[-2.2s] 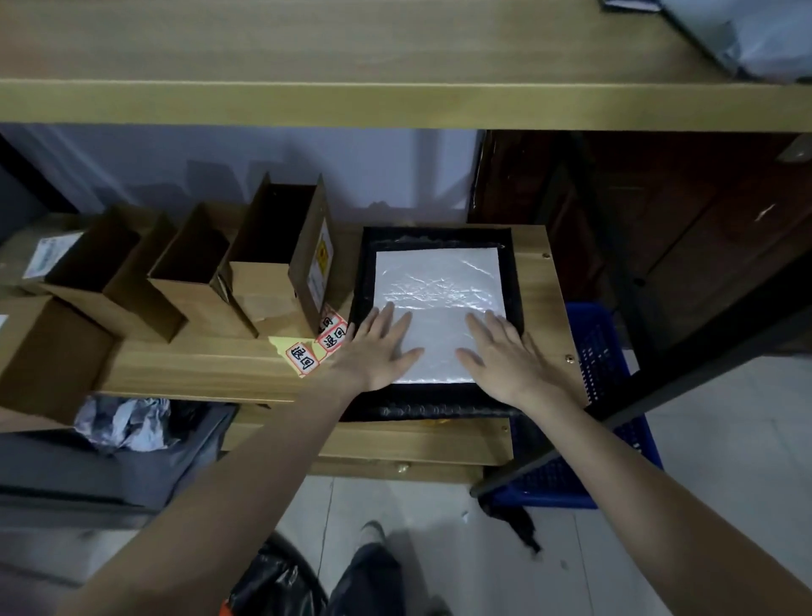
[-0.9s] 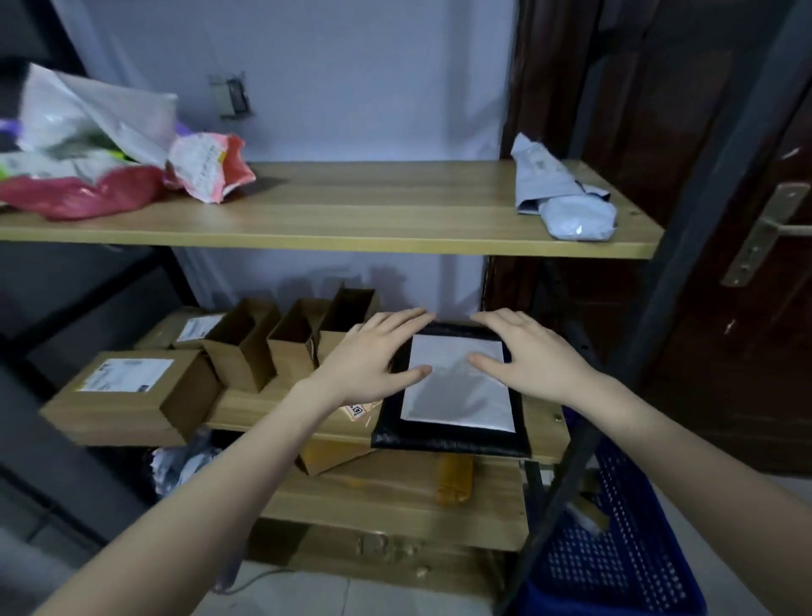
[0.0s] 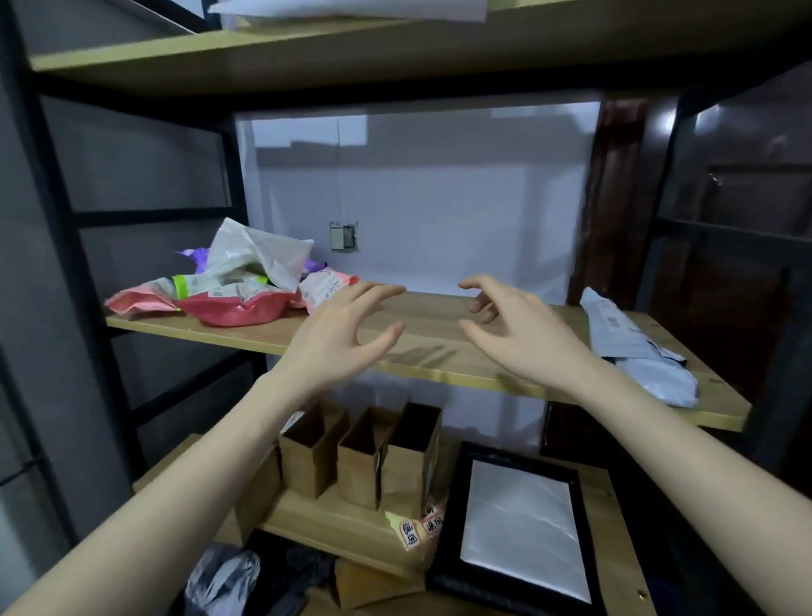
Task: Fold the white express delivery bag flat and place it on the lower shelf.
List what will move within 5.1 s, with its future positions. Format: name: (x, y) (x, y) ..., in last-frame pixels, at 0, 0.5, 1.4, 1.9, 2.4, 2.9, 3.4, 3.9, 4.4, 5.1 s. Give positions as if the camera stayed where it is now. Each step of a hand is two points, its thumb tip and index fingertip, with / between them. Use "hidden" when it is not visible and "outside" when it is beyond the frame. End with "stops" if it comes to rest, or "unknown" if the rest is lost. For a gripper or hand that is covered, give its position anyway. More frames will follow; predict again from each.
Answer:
white delivery bag with barcode label: (258, 254) (258, 254) (295, 213) (415, 255) (502, 339) (543, 368) (536, 396) (488, 336) (474, 340) (475, 354)
left hand: (401, 323)/(403, 289) (270, 265)/(274, 234) (271, 205)/(269, 194) (395, 243)/(387, 234) (495, 330)/(494, 308) (540, 321)/(520, 321) (484, 340)/(485, 310) (432, 324)/(384, 289) (447, 312)/(460, 293) (468, 334)/(479, 319)
right hand: (458, 321)/(454, 289) (330, 261)/(330, 236) (333, 245)/(337, 221) (482, 239)/(478, 226) (526, 304)/(521, 317) (578, 329)/(570, 331) (609, 335)/(607, 343) (559, 355)/(568, 299) (512, 299)/(507, 284) (477, 338)/(475, 322)

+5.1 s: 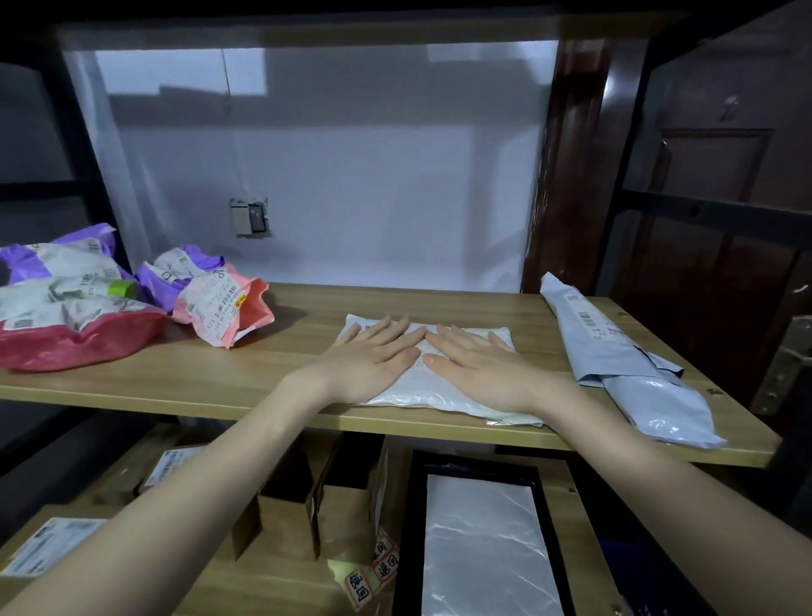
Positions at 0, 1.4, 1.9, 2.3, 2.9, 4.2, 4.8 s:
white delivery bag with barcode label: (425, 371) (424, 373) (422, 371) (423, 370) (457, 459) (479, 544) (480, 545)
left hand: (414, 349)/(426, 324) (419, 360)/(418, 332) (416, 346)/(399, 304) (372, 341)/(350, 322) (456, 390)/(451, 363) (447, 550)/(452, 517) (468, 567)/(464, 524)
right hand: (426, 356)/(422, 329) (423, 365)/(424, 337) (423, 363)/(423, 331) (448, 364)/(443, 329) (506, 443)/(515, 371) (530, 586)/(526, 526) (507, 577)/(507, 524)

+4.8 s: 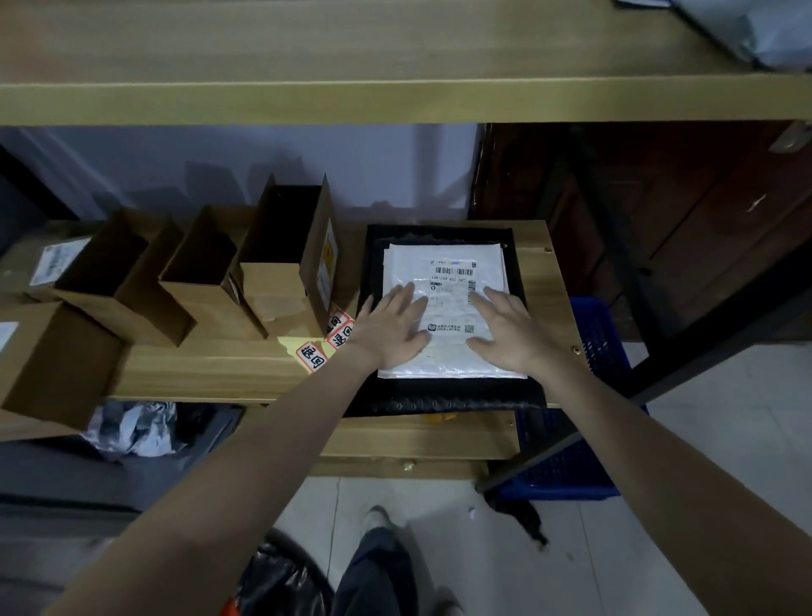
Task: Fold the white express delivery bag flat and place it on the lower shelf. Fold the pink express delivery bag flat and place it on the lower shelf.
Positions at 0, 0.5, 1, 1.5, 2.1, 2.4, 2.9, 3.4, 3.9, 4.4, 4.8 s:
white delivery bag with barcode label: (447, 312) (449, 315) (448, 295) stops
left hand: (428, 331)/(426, 293) (430, 333)/(424, 291) (424, 315)/(425, 247) (352, 313)/(376, 144) unknown
right hand: (469, 336)/(473, 288) (470, 341)/(472, 293) (490, 308)/(486, 246) (433, 311)/(410, 237) unknown

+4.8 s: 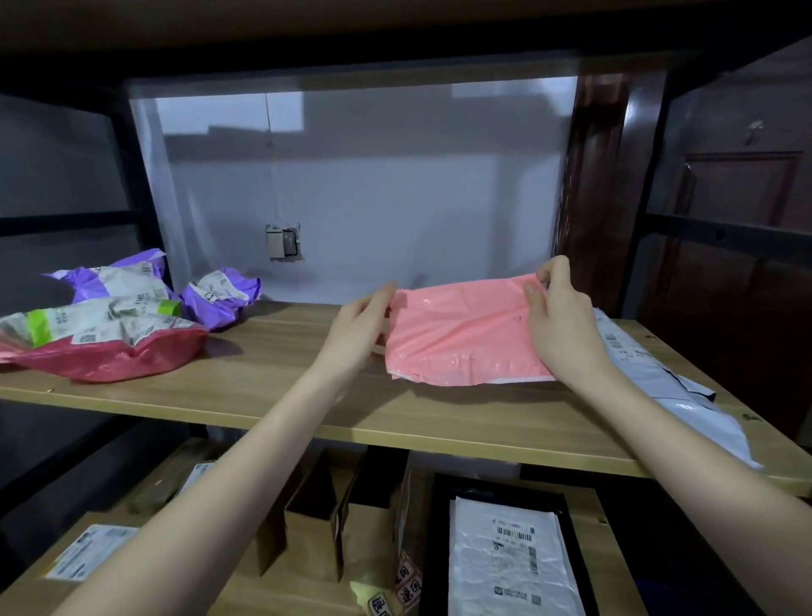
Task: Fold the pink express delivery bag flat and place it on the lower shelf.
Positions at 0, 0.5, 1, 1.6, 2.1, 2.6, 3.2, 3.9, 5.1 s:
pink delivery bag: (463, 331) (463, 374) (462, 389) (460, 388) (461, 390) (461, 389) (456, 398) (519, 544) (510, 579)
left hand: (398, 289)/(411, 307) (399, 311)/(392, 317) (463, 370)/(458, 347) (460, 375)/(458, 351) (460, 375)/(460, 351) (461, 376)/(458, 352) (437, 360)/(443, 346) (471, 520)/(451, 467) (485, 597)/(473, 545)
right hand: (531, 278)/(536, 284) (505, 343)/(523, 329) (468, 373)/(457, 350) (467, 379)/(462, 353) (466, 380)/(458, 352) (467, 381)/(461, 354) (467, 386)/(467, 359) (564, 516)/(581, 507) (550, 599)/(547, 569)

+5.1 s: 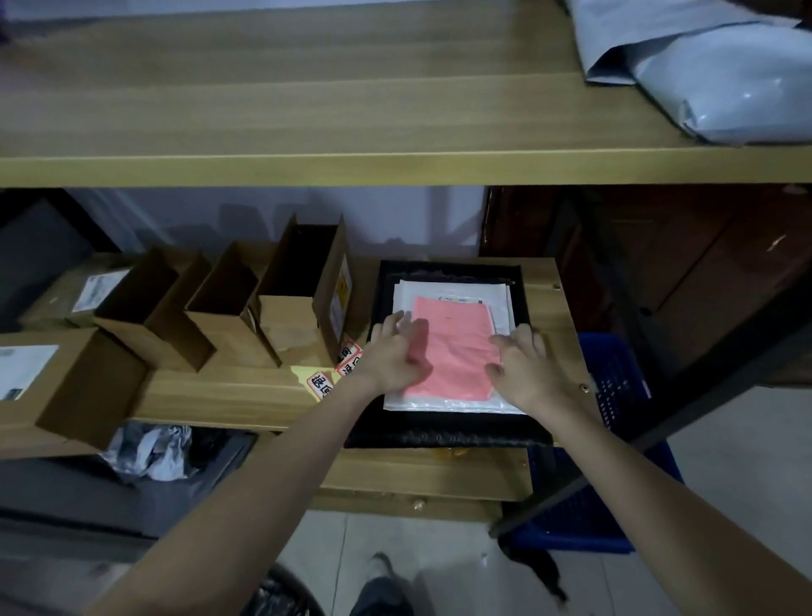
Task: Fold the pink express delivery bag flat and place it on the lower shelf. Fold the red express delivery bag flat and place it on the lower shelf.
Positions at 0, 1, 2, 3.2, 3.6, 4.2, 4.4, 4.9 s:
red delivery bag: outside outside outside outside outside outside outside (289, 65)
left hand: (426, 366)/(417, 324) (451, 364)/(436, 297) (28, 238)/(30, 10) outside outside outside outside outside
right hand: (490, 360)/(492, 335) (457, 357)/(462, 308) (136, 228)/(132, 54) outside outside outside outside outside

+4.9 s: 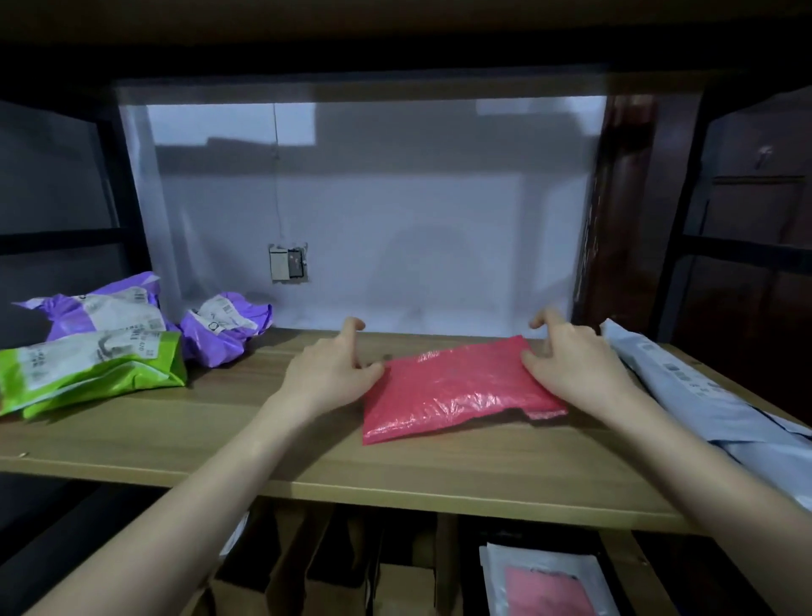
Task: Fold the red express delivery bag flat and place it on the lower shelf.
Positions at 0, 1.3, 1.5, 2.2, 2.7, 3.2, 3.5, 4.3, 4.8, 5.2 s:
red delivery bag: (454, 387) (445, 414) (446, 414) (447, 416) (507, 470) outside outside outside outside outside
left hand: (385, 354)/(366, 318) (448, 394)/(444, 368) (450, 395)/(444, 368) (451, 397)/(441, 367) (484, 433)/(490, 379) (634, 541)/(658, 515) (588, 583)/(631, 595) outside/(537, 608) outside/(537, 610) outside/(526, 583)
right hand: (524, 346)/(531, 325) (453, 395)/(445, 371) (453, 397)/(445, 373) (451, 405)/(445, 374) (514, 418)/(499, 377) outside/(657, 609) outside outside/(577, 590) outside/(567, 603) outside/(576, 574)

